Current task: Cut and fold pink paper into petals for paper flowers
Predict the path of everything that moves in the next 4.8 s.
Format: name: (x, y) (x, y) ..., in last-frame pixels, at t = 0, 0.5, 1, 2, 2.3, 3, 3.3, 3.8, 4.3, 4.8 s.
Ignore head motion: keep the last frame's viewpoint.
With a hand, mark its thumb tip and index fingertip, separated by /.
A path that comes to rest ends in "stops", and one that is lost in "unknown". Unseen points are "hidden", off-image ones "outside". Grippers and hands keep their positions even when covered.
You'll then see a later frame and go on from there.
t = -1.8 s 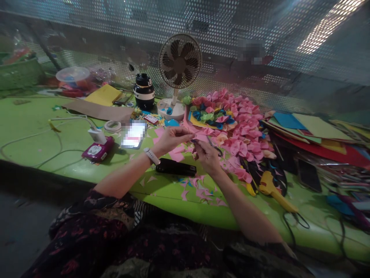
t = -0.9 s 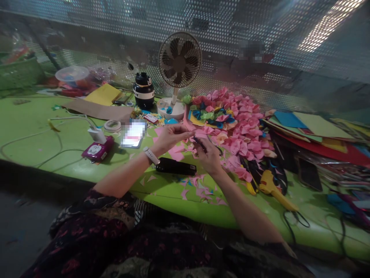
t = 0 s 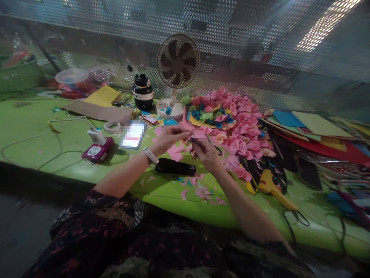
folded pink paper flower: (190, 137) (190, 137) (190, 138) (191, 139) (191, 138) (182, 126) (192, 143) (191, 147) stops
blue pen: (197, 141) (197, 140) (198, 145) (199, 145) (200, 143) (203, 141) (212, 137) (203, 147) stops
left hand: (193, 134)/(191, 134) (193, 135)/(191, 135) (195, 136)/(190, 137) (195, 138)/(188, 140) (195, 139)/(191, 140) (187, 126)/(183, 128) (195, 147)/(191, 147) (193, 156)/(187, 154) (192, 156)/(188, 155) (190, 153)/(188, 152)
right hand: (191, 144)/(190, 142) (195, 141)/(191, 141) (191, 145)/(188, 143) (191, 144)/(190, 141) (194, 142)/(191, 144) (198, 138)/(198, 145) (206, 135)/(202, 139) (193, 147)/(198, 155) (191, 150)/(196, 153) (195, 147)/(200, 152)

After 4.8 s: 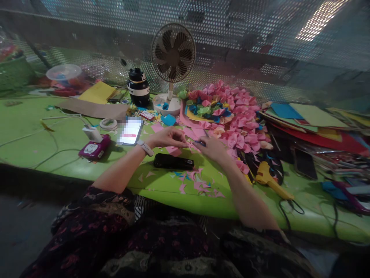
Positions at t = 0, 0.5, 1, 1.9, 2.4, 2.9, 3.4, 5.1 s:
folded pink paper flower: (187, 141) (186, 141) (184, 141) (177, 134) (179, 134) (180, 139) (181, 138) hidden
blue pen: (200, 142) (195, 143) (192, 145) (197, 153) stops
left hand: (188, 148)/(185, 147) (187, 143)/(186, 143) (186, 145)/(187, 145) (171, 135)/(172, 135) (174, 134)/(177, 132) (174, 139)/(177, 137) (175, 139)/(178, 138) unknown
right hand: (193, 142)/(198, 147) (191, 143)/(189, 142) (189, 146)/(187, 143) (202, 136)/(197, 134) (195, 140)/(190, 140) (192, 152)/(187, 152) (193, 151)/(189, 153) (271, 184)/(269, 179)

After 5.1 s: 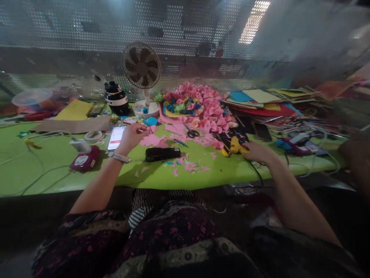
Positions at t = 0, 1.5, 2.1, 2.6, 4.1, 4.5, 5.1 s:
folded pink paper flower: hidden (151, 125) (157, 129) (159, 131) (159, 131) (159, 131) (156, 130)
yellow hot glue gun: (238, 147) (199, 126) (179, 133) (178, 134) (176, 136) (208, 139) (242, 142)
right hand: (244, 153)/(242, 150) (189, 133)/(192, 130) (172, 138)/(173, 137) (172, 139)/(180, 141) (175, 142)/(180, 143) unknown

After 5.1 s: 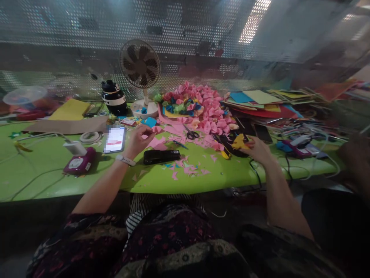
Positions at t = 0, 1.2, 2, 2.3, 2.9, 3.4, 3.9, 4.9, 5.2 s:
folded pink paper flower: (154, 131) (156, 131) (157, 130) (158, 132) (164, 136) (159, 136) (159, 133) stops
left hand: (155, 133)/(153, 134) (159, 134)/(156, 135) (158, 133)/(156, 135) (159, 136)/(158, 137) (161, 140)/(162, 141) (160, 137)/(159, 137) (157, 137)/(159, 136) (161, 140)/(161, 138) (160, 139)/(162, 138)
right hand: (239, 147)/(244, 141) (172, 143)/(170, 143) (175, 137)/(173, 138) (172, 147)/(171, 147) (173, 148)/(169, 150) (171, 142)/(170, 144) (167, 137)/(166, 138) (164, 137)/(163, 139) (164, 137)/(163, 137)

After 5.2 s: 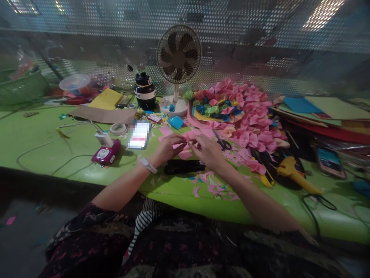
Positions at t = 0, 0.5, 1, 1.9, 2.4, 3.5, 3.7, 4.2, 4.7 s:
right hand: (190, 144)/(189, 143) (190, 143)/(190, 141) (190, 144)/(191, 145) (196, 139)/(196, 142) (196, 139)/(197, 142) (197, 140)/(197, 143) (197, 140)/(197, 143) (196, 140)/(197, 139) (198, 141)/(198, 134)

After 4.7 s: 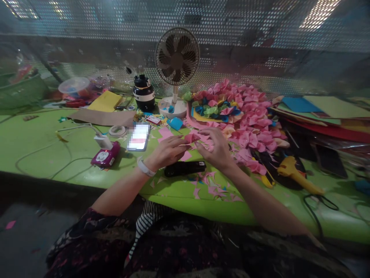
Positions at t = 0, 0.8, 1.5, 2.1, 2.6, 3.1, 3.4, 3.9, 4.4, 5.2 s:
left hand: (185, 150)/(190, 148) (185, 153)/(193, 152) (184, 149)/(192, 146) (183, 147)/(190, 134) (181, 148)/(190, 142) (177, 141)/(184, 138) (173, 134)/(178, 129) (171, 131)/(172, 127) (168, 132)/(169, 127) (174, 134)/(174, 131)
right hand: (197, 142)/(198, 135) (198, 142)/(197, 143) (200, 140)/(199, 139) (201, 145)/(195, 143) (201, 144)/(196, 142) unknown

